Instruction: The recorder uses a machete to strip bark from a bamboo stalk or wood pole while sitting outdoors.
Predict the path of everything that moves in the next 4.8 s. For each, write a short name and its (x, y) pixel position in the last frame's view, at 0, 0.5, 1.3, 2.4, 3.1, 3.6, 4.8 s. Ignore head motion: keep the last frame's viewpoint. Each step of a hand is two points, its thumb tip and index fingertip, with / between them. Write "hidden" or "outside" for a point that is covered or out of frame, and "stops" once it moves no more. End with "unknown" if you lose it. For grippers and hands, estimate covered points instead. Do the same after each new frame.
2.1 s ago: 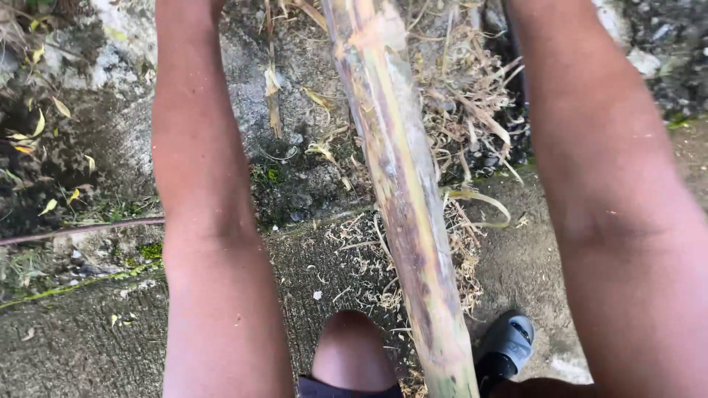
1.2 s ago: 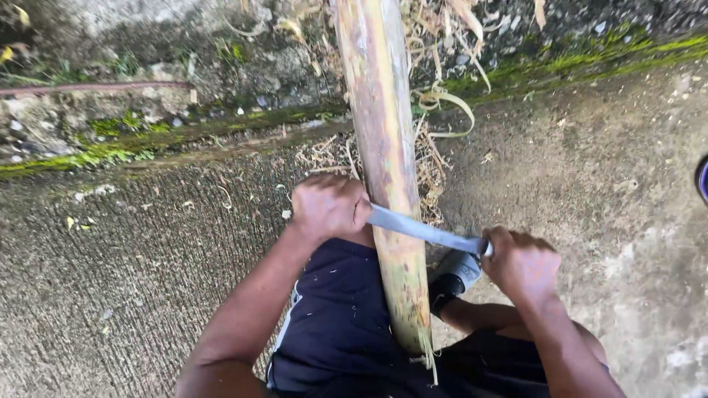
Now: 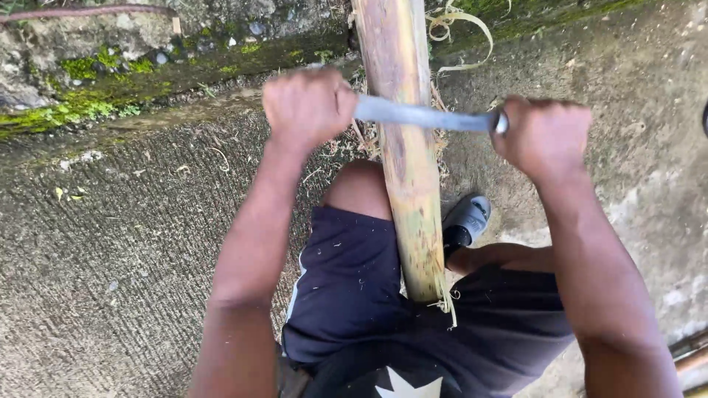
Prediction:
steel machete: (427, 117) (422, 118) (427, 108) (442, 71) outside (457, 88) outside
left hand: (342, 87)/(332, 104) (335, 87)/(326, 98) (343, 55)/(328, 75) (355, 3)/(334, 25) outside (372, 24)/(346, 48) outside
right hand: (503, 115)/(514, 127) (503, 113)/(512, 132) (502, 108)/(509, 115) (515, 72)/(526, 82) outside (528, 86)/(535, 89) outside

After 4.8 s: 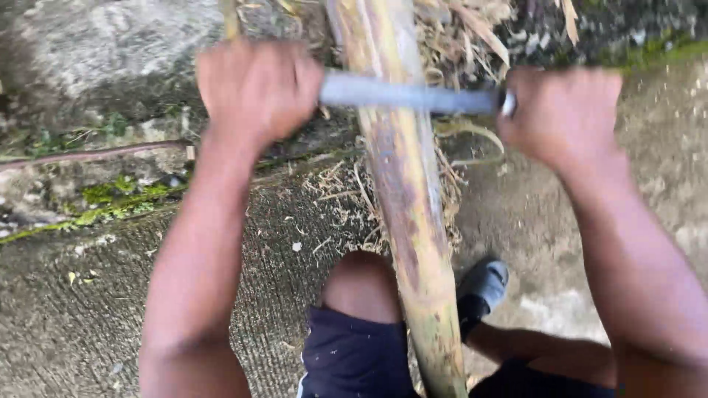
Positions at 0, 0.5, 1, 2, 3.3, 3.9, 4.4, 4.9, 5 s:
steel machete: (414, 97) (420, 60) (427, 23) (407, 114) (420, 52) (446, 194) (428, 110) (409, 20) (418, 69)

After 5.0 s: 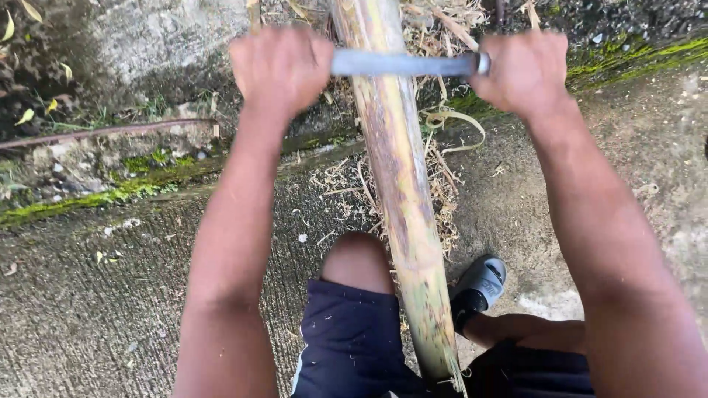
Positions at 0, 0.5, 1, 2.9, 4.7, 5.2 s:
steel machete: (407, 65) (427, 194) (435, 188) (399, 28) stops
left hand: (315, 33)/(303, 56) (353, 178)/(346, 186) (364, 162)/(351, 173) unknown
right hand: (480, 66)/(492, 69) (440, 209)/(475, 189) (441, 197)/(478, 191) (408, 43)/(445, 32) (421, 56)/(463, 44) unknown

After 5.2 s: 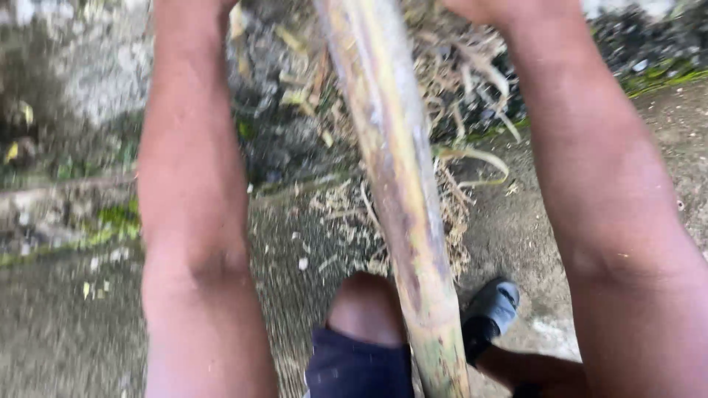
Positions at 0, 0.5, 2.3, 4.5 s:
steel machete: (415, 73) (414, 73) (414, 14) outside

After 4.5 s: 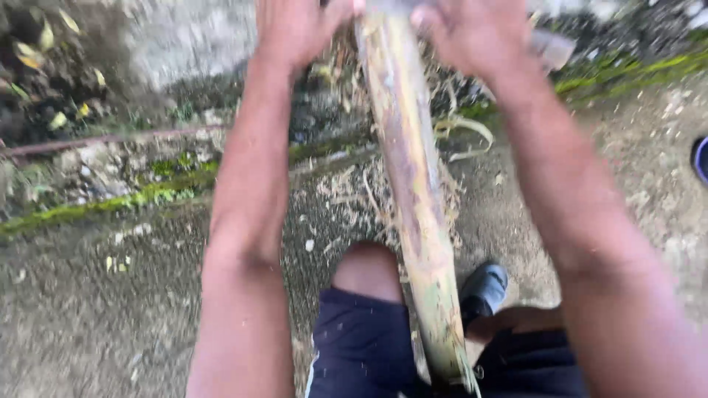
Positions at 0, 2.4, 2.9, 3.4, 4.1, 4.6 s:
steel machete: (405, 7) hidden hidden (408, 139) (417, 270) (419, 276)

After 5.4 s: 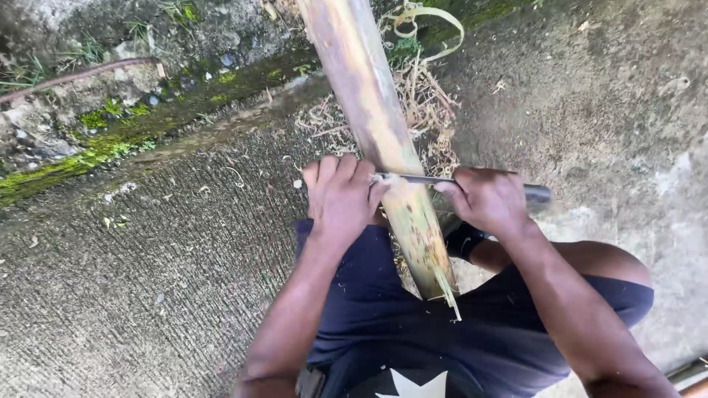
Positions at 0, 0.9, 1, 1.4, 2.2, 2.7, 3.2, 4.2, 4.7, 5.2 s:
steel machete: (420, 179) (419, 206) (412, 198) (416, 204) (398, 146) (406, 167) (387, 116) (421, 185) (415, 166) (441, 203)
left hand: (389, 191)/(367, 177) (391, 200)/(363, 185) (385, 196)/(358, 186) (384, 203)/(360, 188) (371, 154)/(341, 142) (378, 185)/(350, 171) (358, 123)/(327, 111) (400, 184)/(372, 175) (394, 171)/(369, 162) (418, 216)/(402, 187)
right hand: (435, 186)/(462, 192) (429, 203)/(457, 211) (425, 200)/(454, 210) (426, 203)/(453, 211) (413, 154)/(446, 167) (419, 182)/(448, 186) (403, 125)/(434, 136) (435, 184)/(459, 187) (428, 173)/(448, 176) (460, 196)/(478, 205)

